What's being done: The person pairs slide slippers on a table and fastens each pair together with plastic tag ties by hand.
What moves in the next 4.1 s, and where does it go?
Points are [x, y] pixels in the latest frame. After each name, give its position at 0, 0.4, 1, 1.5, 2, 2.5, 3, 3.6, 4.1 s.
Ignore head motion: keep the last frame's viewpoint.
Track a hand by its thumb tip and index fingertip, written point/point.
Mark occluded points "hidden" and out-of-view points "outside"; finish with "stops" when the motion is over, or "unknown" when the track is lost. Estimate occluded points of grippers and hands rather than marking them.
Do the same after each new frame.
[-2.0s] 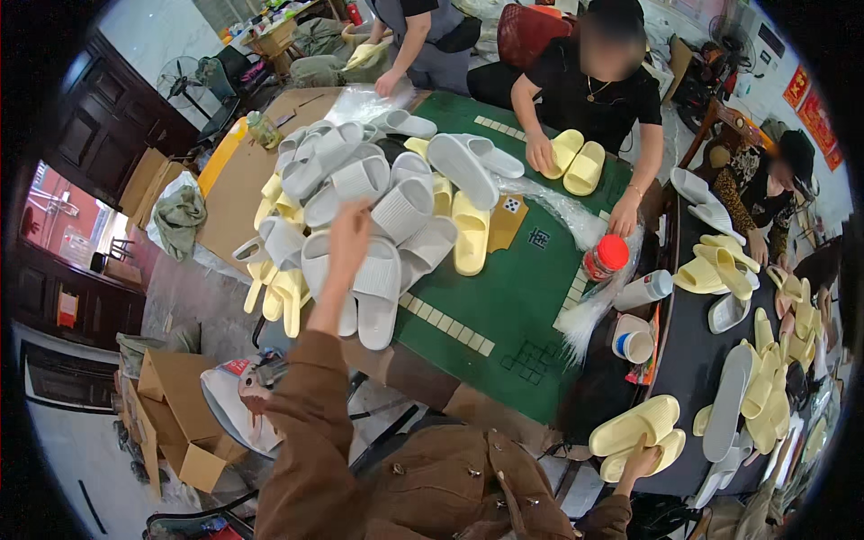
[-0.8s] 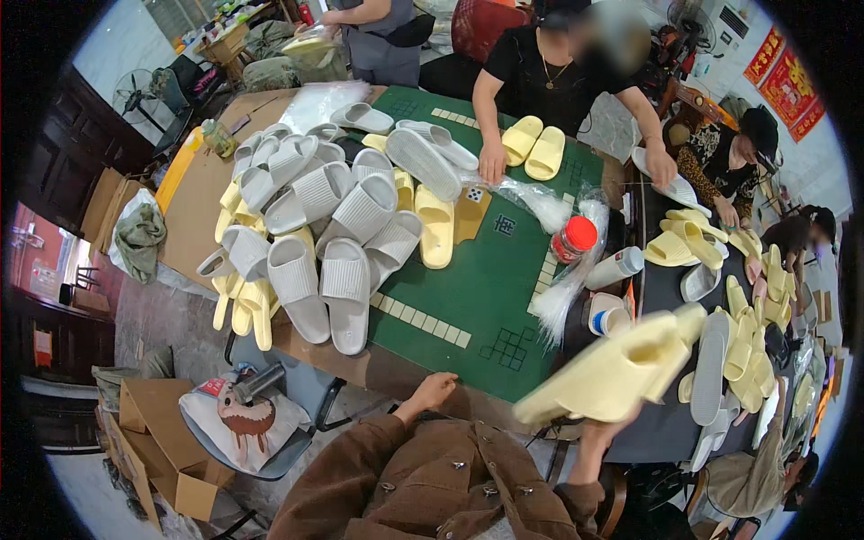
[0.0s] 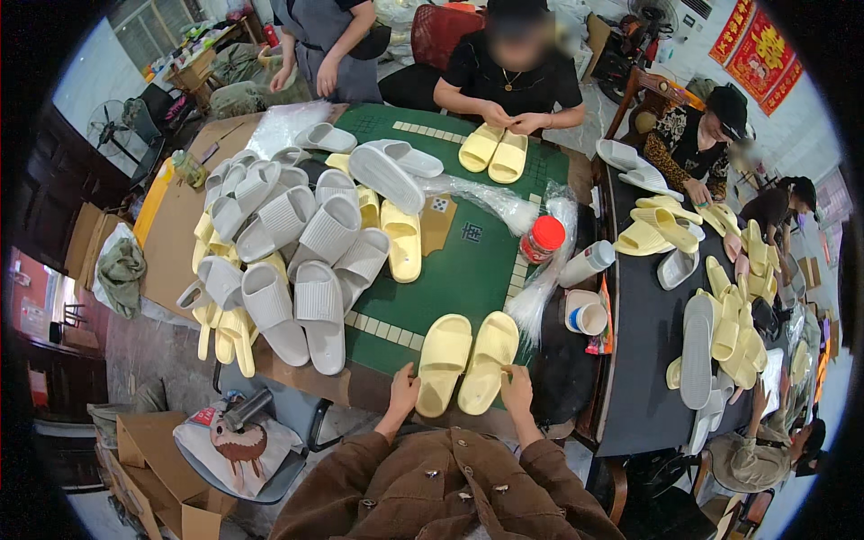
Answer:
left hand: [418, 378]/[411, 364] [424, 375]/[415, 356] [428, 371]/[424, 349] [430, 384]/[424, 365] [456, 388]/[469, 390] [421, 377]/[424, 364] [422, 400]/[422, 398] [432, 416]/[434, 414] [454, 401]/[447, 381]
right hand: [503, 373]/[506, 368] [502, 371]/[514, 341] [501, 385]/[511, 353] [516, 393]/[520, 368] [486, 414]/[495, 387] [511, 412]/[516, 397] [502, 409]/[493, 404] [488, 416]/[486, 418] [490, 397]/[487, 397]

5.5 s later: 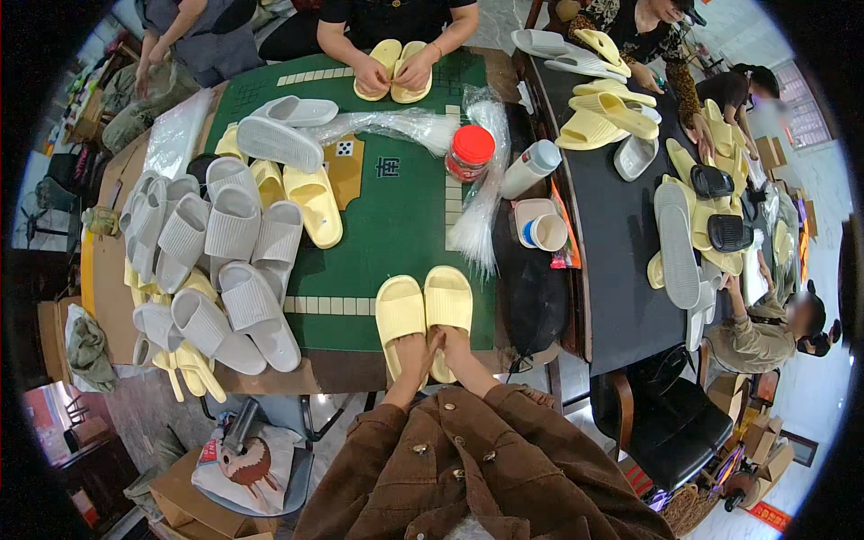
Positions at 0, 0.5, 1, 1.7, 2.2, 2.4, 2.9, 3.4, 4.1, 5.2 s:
right hand: [438, 325]/[436, 325] [440, 328]/[436, 327] [456, 340]/[450, 337] [449, 292]/[447, 287] [401, 299]/[403, 276] [415, 296]/[417, 281] [423, 283]/[425, 282] [487, 250]/[486, 252] [474, 318]/[472, 321] [454, 331]/[467, 315]

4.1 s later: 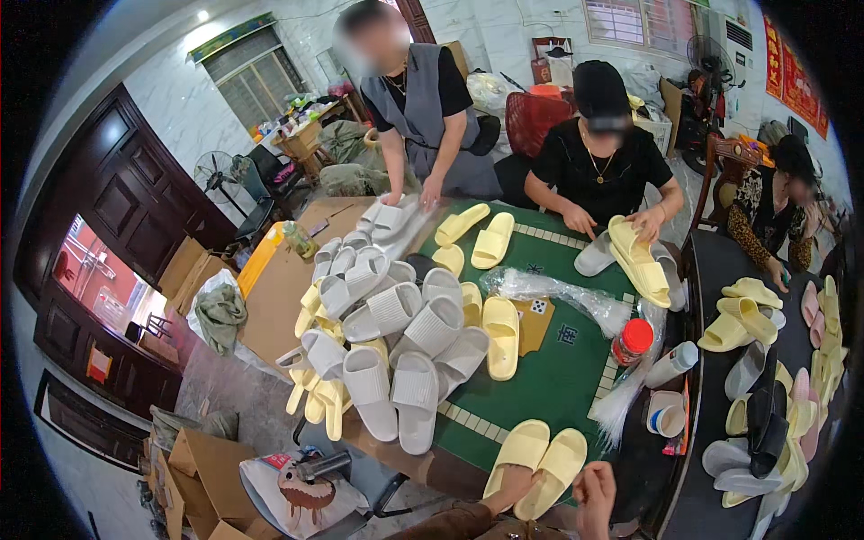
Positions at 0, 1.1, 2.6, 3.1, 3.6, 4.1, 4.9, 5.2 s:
yellow slide slipper: [517, 460] [512, 458] [509, 447] [509, 449] [508, 448] [466, 429] [337, 303] [329, 298]
yellow slide slipper: [552, 472] [548, 472] [543, 463] [545, 463] [544, 462] [508, 439] [366, 249] [366, 249]
left hand: [542, 474]/[528, 471] [540, 472]/[526, 468] [519, 476]/[519, 452] [522, 482]/[529, 462] [525, 474]/[530, 459] [481, 448]/[480, 444] [355, 331]/[338, 316] [391, 413]/[354, 407]
right hand: [589, 470]/[586, 472] [558, 485]/[575, 475] [540, 491]/[557, 484] [541, 493]/[557, 483] [548, 495]/[558, 480] [572, 493]/[565, 493] stops

